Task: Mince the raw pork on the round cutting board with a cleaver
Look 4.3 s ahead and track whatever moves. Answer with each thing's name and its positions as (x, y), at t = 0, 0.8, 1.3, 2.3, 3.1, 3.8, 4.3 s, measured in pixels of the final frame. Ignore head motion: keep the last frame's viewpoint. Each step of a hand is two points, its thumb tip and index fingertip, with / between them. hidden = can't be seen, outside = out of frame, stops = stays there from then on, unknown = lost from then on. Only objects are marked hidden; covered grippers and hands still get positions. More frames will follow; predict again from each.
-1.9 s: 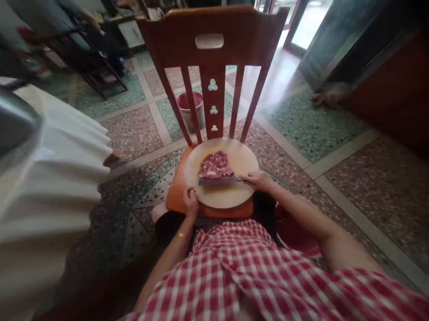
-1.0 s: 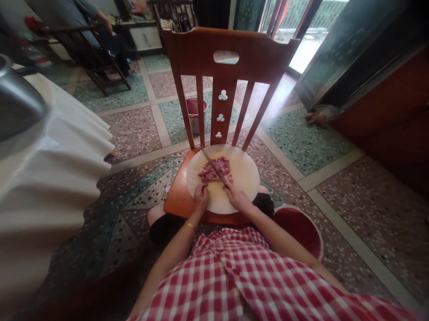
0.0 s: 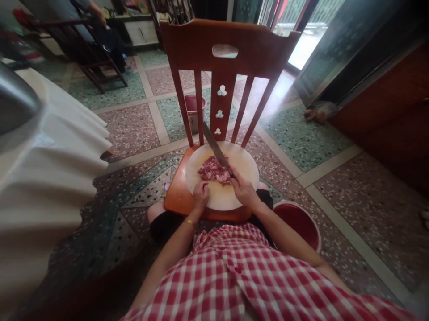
steel cleaver: (218, 152) (227, 159) (225, 168) (217, 172) (218, 165) (215, 162) (237, 172)
right hand: (232, 183)/(229, 169) (235, 183)/(234, 169) (235, 183)/(231, 173) (229, 187)/(226, 176) (229, 187)/(226, 175) (228, 183)/(225, 172) (248, 195)/(242, 192)

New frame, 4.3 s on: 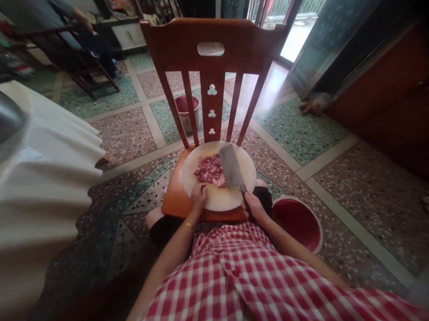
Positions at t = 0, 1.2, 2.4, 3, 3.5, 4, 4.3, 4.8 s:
steel cleaver: (232, 170) hidden (218, 147) (227, 156) (222, 152) (222, 169) (211, 130) (211, 157)

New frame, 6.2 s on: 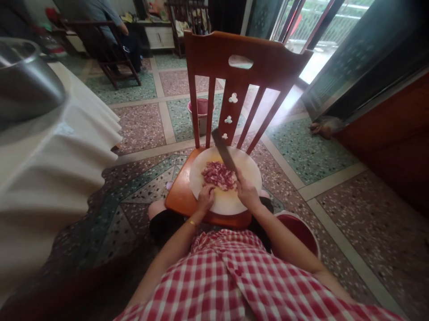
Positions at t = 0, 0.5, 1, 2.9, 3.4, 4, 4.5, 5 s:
steel cleaver: (226, 155) (225, 172) (236, 164) hidden hidden (216, 178) (220, 176) (237, 165)
left hand: (212, 191)/(215, 189) (212, 190)/(215, 189) (212, 191)/(215, 189) (215, 197)/(219, 195) (217, 199)/(221, 199) (207, 192)/(211, 189) (203, 190)/(206, 188) (220, 174)/(222, 169)
right hand: (237, 185)/(236, 172) (237, 188)/(236, 176) (246, 180)/(245, 173) unknown

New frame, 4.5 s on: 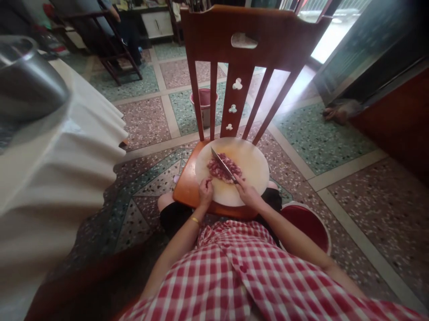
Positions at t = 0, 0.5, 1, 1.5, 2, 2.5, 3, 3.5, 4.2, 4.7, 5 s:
steel cleaver: (225, 168) (243, 156) (226, 169) (226, 165) (228, 147) (223, 170) (225, 157) (225, 150) (226, 149) (227, 168) (226, 164)
left hand: (208, 182)/(211, 180) (225, 166)/(226, 161) (210, 184)/(215, 180) (209, 184)/(213, 180) (210, 184)/(214, 182) (210, 184)/(214, 182) (208, 179)/(211, 177) (210, 180)/(213, 179) stops
right hand: (237, 187)/(234, 176) (255, 185)/(254, 172) (239, 186)/(236, 174) (240, 186)/(237, 173) (242, 183)/(240, 169) (237, 187)/(234, 175) (241, 184)/(239, 170) (240, 182)/(239, 169) (239, 181)/(237, 167) (239, 183)/(237, 172) (240, 183)/(238, 171)

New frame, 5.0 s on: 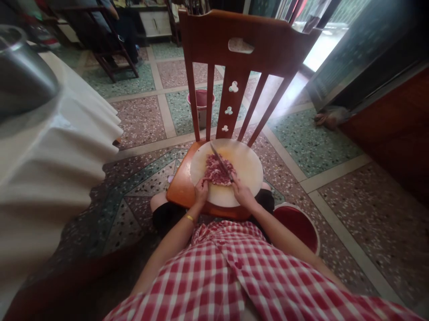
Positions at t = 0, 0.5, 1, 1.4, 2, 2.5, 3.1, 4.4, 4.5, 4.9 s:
steel cleaver: (222, 164) (224, 165) (236, 159) (237, 155) (235, 160) (235, 120) (221, 171) (225, 162) (224, 155) (220, 156)
left hand: (206, 181)/(210, 179) (198, 165)/(200, 162) unknown
right hand: (235, 183)/(233, 171) (236, 185)/(234, 176) (250, 181)/(247, 174) (252, 173)/(249, 169) (255, 172)/(249, 168) (246, 176)/(248, 160) (233, 187)/(231, 175) (240, 187)/(238, 173) (239, 184)/(238, 170) (234, 184)/(232, 170)

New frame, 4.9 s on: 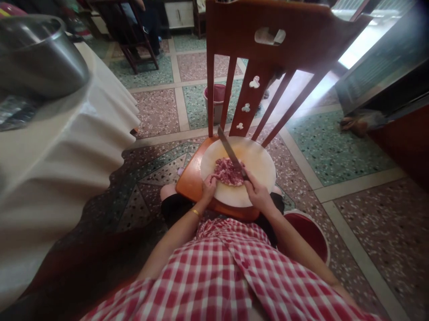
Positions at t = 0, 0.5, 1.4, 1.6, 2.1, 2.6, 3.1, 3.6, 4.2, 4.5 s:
steel cleaver: (232, 154) (240, 141) (234, 167) (243, 146) (239, 165) (244, 162) (252, 148) (243, 169) (236, 169) (264, 173)
right hand: (244, 184)/(243, 170) (250, 184)/(252, 169) (246, 187)/(244, 176) (252, 185)/(252, 172) (252, 184)/(250, 172) (252, 184)/(250, 172) (261, 182)/(262, 167) (249, 191)/(250, 179) (242, 195)/(243, 183) (269, 201)/(265, 194)

